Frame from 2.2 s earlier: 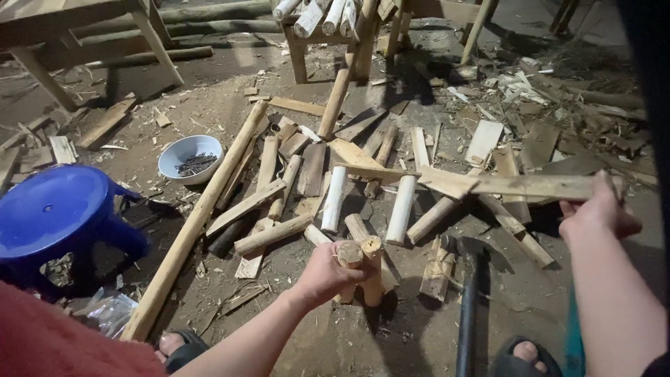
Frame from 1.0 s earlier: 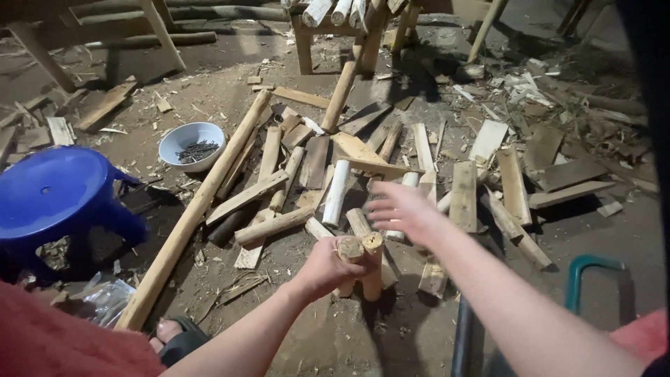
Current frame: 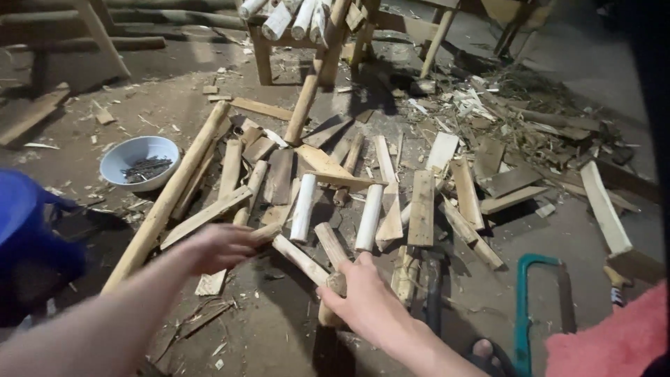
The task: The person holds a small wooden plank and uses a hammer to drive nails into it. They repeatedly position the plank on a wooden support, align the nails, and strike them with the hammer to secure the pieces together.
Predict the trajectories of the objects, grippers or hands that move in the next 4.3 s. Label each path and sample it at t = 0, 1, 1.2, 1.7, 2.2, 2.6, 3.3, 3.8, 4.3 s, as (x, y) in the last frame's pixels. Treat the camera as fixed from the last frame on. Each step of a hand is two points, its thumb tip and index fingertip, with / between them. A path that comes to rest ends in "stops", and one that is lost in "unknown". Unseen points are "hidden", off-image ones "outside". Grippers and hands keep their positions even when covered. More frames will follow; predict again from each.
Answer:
short round wooden leg: (332, 299) hidden hidden hidden hidden hidden hidden (348, 288) (309, 307)
short round wooden leg: hidden hidden hidden hidden hidden hidden hidden (371, 309) (331, 318)
short orange plank with nail holes: (323, 164) (323, 164) (324, 158) (310, 129) (360, 193) (354, 194) (330, 181) (310, 177) (247, 213)
left hand: (252, 242)/(255, 233) (326, 162)/(323, 168) (328, 162)/(324, 174) (319, 144)/(311, 144) (368, 200)/(362, 201) (370, 208)/(354, 205) (349, 187)/(341, 191) (310, 191)/(312, 189) (250, 242)/(248, 228)
right hand: (324, 292)/(340, 281) (356, 313)/(348, 300) (361, 301)/(350, 283) (348, 311)/(347, 288) (335, 311)/(342, 280) (339, 320)/(348, 291) (341, 320)/(343, 288) (341, 284)/(357, 277) (308, 299)/(320, 279)

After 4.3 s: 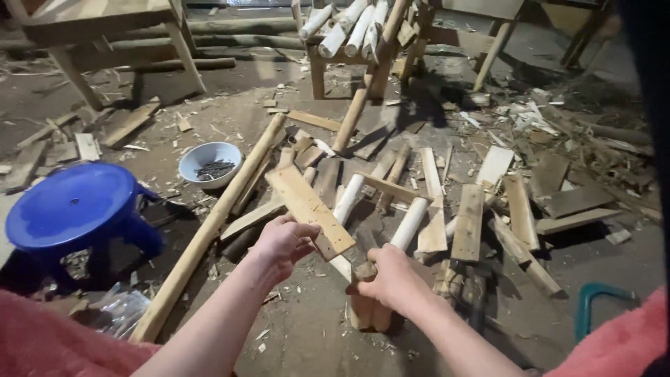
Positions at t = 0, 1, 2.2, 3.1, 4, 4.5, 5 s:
short round wooden leg: (362, 296) (369, 297) (368, 295) (368, 296) (364, 286) (345, 272) (343, 272)
short round wooden leg: (382, 309) (388, 303) (463, 309) (428, 317) stops
short orange plank with nail holes: (310, 210) (355, 224) (406, 254) stops
left hand: (315, 232)/(313, 221) (340, 218)/(350, 227) (368, 282)/(384, 247) (382, 290)/(372, 243) (379, 278)/(366, 253) (359, 276)/(350, 247) (363, 272)/(352, 247)
right hand: (362, 289)/(373, 273) (386, 265)/(376, 265) (448, 283)/(456, 271) (416, 248)/(414, 255) (438, 262)/(434, 261) (436, 258)/(430, 259) (432, 257)/(426, 262)

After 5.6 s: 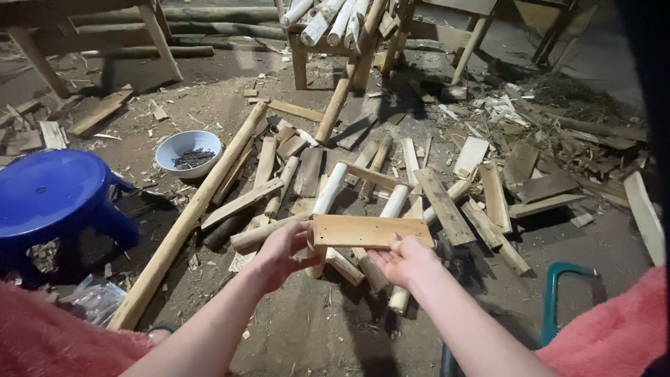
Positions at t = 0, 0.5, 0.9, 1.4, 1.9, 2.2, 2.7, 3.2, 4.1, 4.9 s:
short orange plank with nail holes: (372, 232) (362, 239) (363, 227) (373, 210) (371, 211) (367, 235) (377, 233) (380, 229) (383, 230) (378, 223)
left hand: (312, 225)/(319, 221) (317, 219)/(320, 221) (315, 219)/(324, 223) (320, 217)/(321, 214) (315, 212)/(314, 214) (324, 216)/(322, 218) (327, 225)/(328, 223) (328, 230)/(331, 225) (332, 211)/(332, 218) (274, 210)/(278, 204)
right hand: (397, 234)/(392, 240) (395, 251)/(390, 251) (389, 247)/(379, 249) (386, 199)/(397, 204) (384, 199)/(400, 202) (375, 231)/(377, 244) (352, 235)/(353, 242) (357, 226)/(357, 237) (359, 228)/(359, 238) (357, 221)/(357, 228)

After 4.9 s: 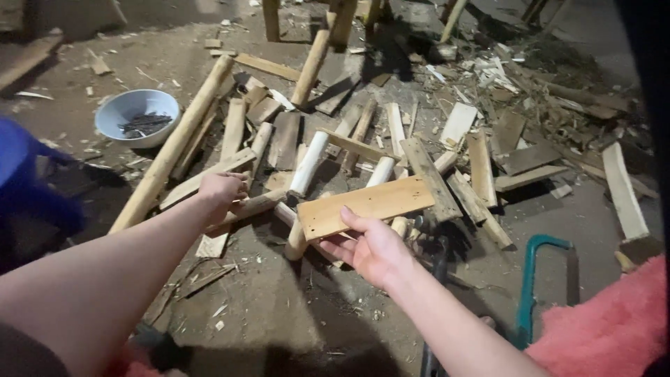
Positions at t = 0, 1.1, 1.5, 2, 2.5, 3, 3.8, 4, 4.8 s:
pale rough plank with nails: (207, 177) (207, 177) (207, 177) (207, 177) (210, 171) (218, 169) (219, 134) (236, 144) (279, 142)
dark brown board: (284, 141) (284, 141) (289, 135) (280, 149) (270, 153) stops
left hand: (246, 188)/(250, 180) (275, 156)/(273, 159) (277, 155)/(270, 160) (267, 167)/(262, 166) (191, 175)/(190, 172) (214, 180)/(209, 177) (226, 146)/(246, 140) (237, 146)/(261, 146) (269, 142)/(282, 153)

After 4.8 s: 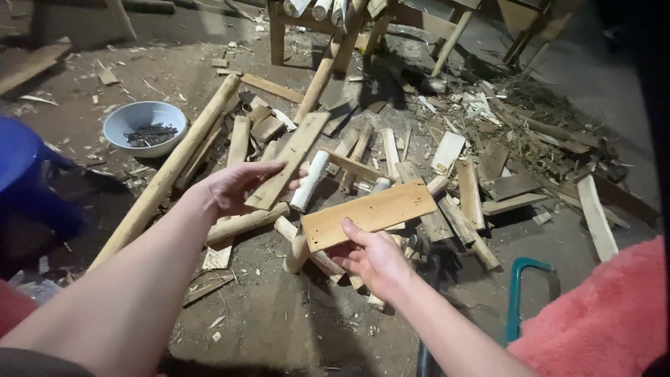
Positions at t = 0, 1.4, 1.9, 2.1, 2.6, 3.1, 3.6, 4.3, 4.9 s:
short orange plank with nail holes: (368, 215) (369, 209) (372, 208) (369, 209) (368, 208) (375, 216) (379, 225) (401, 221) (453, 287)
pale rough plank with nails: (288, 160) (330, 142) (290, 130) (284, 125) (277, 186) (288, 195) (289, 178) (303, 168) (307, 180)
left hand: (285, 161)/(293, 171) (311, 162)/(325, 159) (279, 118)/(320, 147) (280, 110)/(320, 137) (292, 167)/(291, 199) (314, 210)/(296, 222) (292, 183)/(290, 194) (305, 181)/(307, 180) (316, 165)/(331, 197)
right hand: (345, 219)/(353, 227) (342, 223)/(348, 220) (344, 220)/(345, 222) (342, 219)/(343, 220) (346, 222)/(353, 220) (358, 214)/(351, 218) (359, 211)/(354, 221) (420, 233)/(404, 232) (317, 223)/(324, 247)

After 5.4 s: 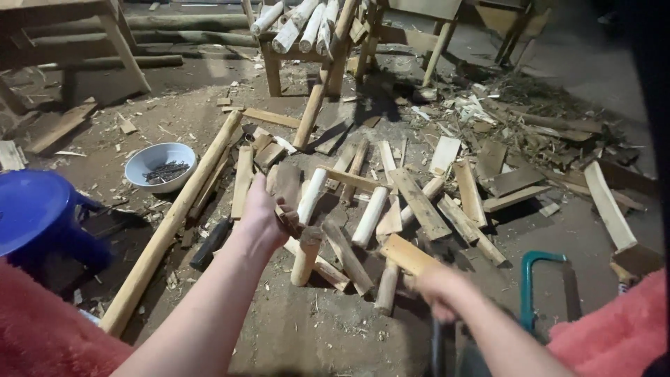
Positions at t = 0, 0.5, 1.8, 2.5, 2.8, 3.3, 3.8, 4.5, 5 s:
short orange plank with nail holes: (421, 263) (430, 271) (335, 215) stops
pale rough plank with nails: (281, 204) (287, 205) (297, 201) (278, 191) (276, 188) (249, 184) (229, 191) (214, 152) (220, 136)
claw hammer with black handle: (438, 335) (438, 335) (434, 214) (361, 247) (359, 259) (340, 277) (351, 272) (360, 273) (365, 269)
left hand: (258, 174)/(279, 192) (271, 186)/(288, 195) (303, 169)/(312, 193) (277, 160)/(298, 176) (284, 156)/(288, 185) (247, 134)/(263, 156) (185, 144)/(206, 153) (167, 115)/(211, 103) (180, 97)/(233, 77)
right hand: (411, 279)/(425, 294) (420, 308)/(465, 296) (403, 176)/(408, 193) (326, 254)/(335, 253) (329, 274)/(340, 272) (319, 288)/(329, 292) (320, 283)/(332, 283) (333, 273)/(342, 273) (338, 270)/(348, 269)

